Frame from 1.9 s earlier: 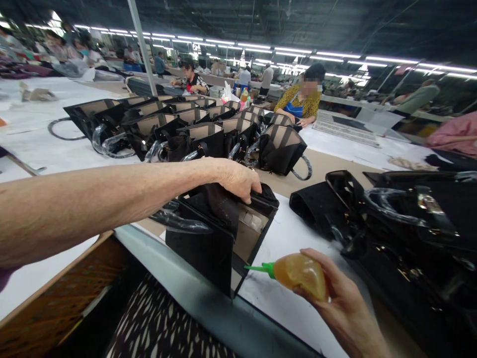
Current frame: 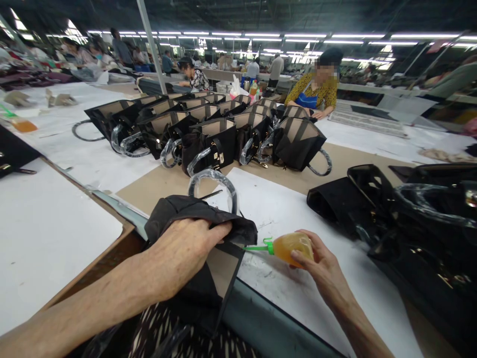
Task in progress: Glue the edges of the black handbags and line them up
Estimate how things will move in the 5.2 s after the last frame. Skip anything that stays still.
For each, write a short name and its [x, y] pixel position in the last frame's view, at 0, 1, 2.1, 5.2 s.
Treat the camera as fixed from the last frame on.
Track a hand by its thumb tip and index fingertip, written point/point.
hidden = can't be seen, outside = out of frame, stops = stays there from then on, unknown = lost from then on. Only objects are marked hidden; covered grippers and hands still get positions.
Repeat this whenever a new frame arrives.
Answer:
glue bottle with green nozzle: [292, 249] [287, 272] [293, 304] [312, 156]
black handbag with beige lining: [201, 257] [198, 265] [197, 271] hidden
right hand: [292, 247]/[295, 235] [287, 271]/[286, 254] [295, 299]/[287, 282] [346, 143]/[317, 145]

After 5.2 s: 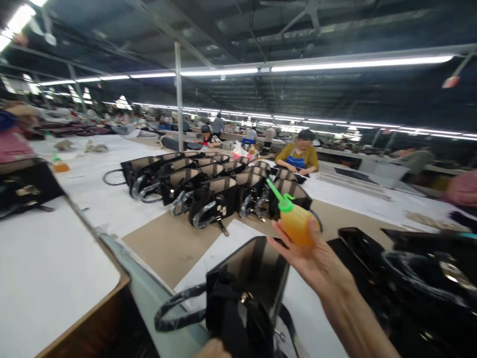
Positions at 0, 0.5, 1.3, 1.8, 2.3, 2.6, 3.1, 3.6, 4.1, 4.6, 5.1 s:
glue bottle with green nozzle: [298, 225] [301, 235] [306, 256] [310, 254] [339, 280] [345, 292] [319, 278] [315, 289] [316, 287] [312, 311] [309, 350]
black handbag with beige lining: hidden hidden [255, 305] [254, 304] [222, 298] [211, 298] [212, 304] [212, 307] [213, 311] [212, 315] [212, 318]

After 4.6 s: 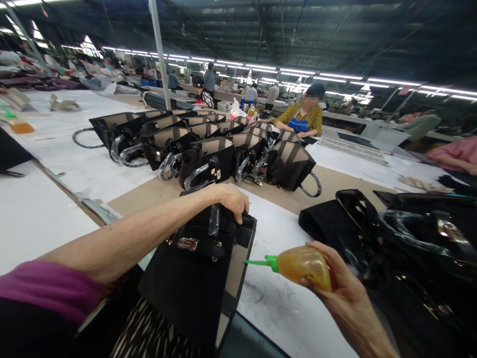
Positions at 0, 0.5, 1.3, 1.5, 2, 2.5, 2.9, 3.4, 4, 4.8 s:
glue bottle with green nozzle: [303, 267] [296, 301] [288, 257] [278, 254] [272, 248] [270, 258] [267, 260] [268, 261] [269, 265] [267, 286]
black handbag with beige lining: [200, 273] [200, 275] [191, 226] [187, 230] [178, 254] [173, 275] [170, 281] [177, 269] [171, 279] [167, 291]
left hand: [240, 224]/[246, 221] [240, 225]/[246, 220] [218, 209]/[226, 207] [215, 219]/[222, 215] [211, 240]/[219, 231] [204, 262]/[215, 244] [199, 267]/[212, 248] [204, 252]/[214, 239] [200, 270]/[211, 251] [197, 282]/[209, 258]
right hand: [300, 274]/[307, 247] [295, 312]/[299, 276] [291, 258]/[295, 240] [276, 256]/[286, 237] [270, 251]/[278, 234] [269, 260]/[275, 244] [265, 263]/[271, 246] [263, 266]/[271, 246] [269, 263]/[272, 251] [268, 284]/[267, 269]

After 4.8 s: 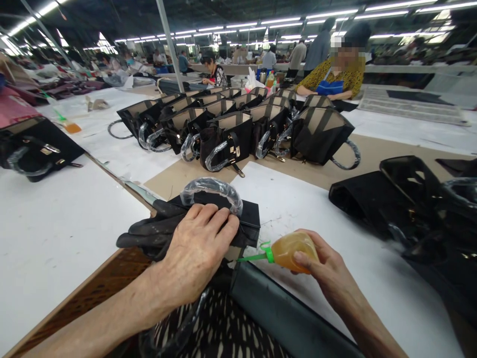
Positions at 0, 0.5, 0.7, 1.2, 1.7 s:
glue bottle with green nozzle: [294, 252] [292, 261] [294, 270] [301, 272] [298, 279]
left hand: [226, 242]/[234, 222] [225, 245]/[235, 226] [225, 246]/[234, 227] [225, 246]/[234, 227] [220, 250]/[235, 227]
right hand: [295, 249]/[294, 238] [293, 259]/[293, 247] [294, 270]/[292, 253] [303, 264]/[295, 256] [299, 271]/[292, 265]

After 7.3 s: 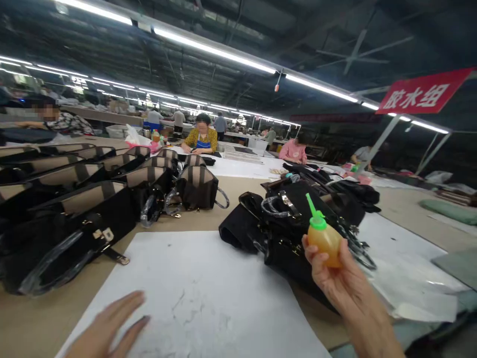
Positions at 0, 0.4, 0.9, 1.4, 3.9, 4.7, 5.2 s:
glue bottle with green nozzle: [325, 242] [371, 260] [404, 269] hidden hidden [240, 270] [219, 281]
black handbag with beige lining: [297, 261] [321, 263] [363, 252] [212, 310] [181, 306] outside outside
right hand: [332, 242]/[317, 233] [386, 259]/[357, 247] [442, 280]/[392, 253] unknown

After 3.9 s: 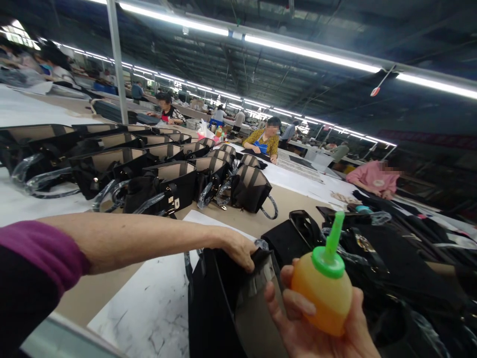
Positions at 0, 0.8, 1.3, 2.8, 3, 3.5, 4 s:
glue bottle with green nozzle: hidden [296, 303] [268, 299] [258, 304] [255, 305] [254, 320] [250, 352]
black handbag with beige lining: [231, 303] outside outside outside outside outside outside
left hand: [251, 275]/[247, 273] [187, 271]/[191, 268] [176, 285]/[185, 285] [176, 288]/[182, 286] [176, 290]/[182, 288] [177, 291]/[182, 289] [179, 289]/[184, 292]

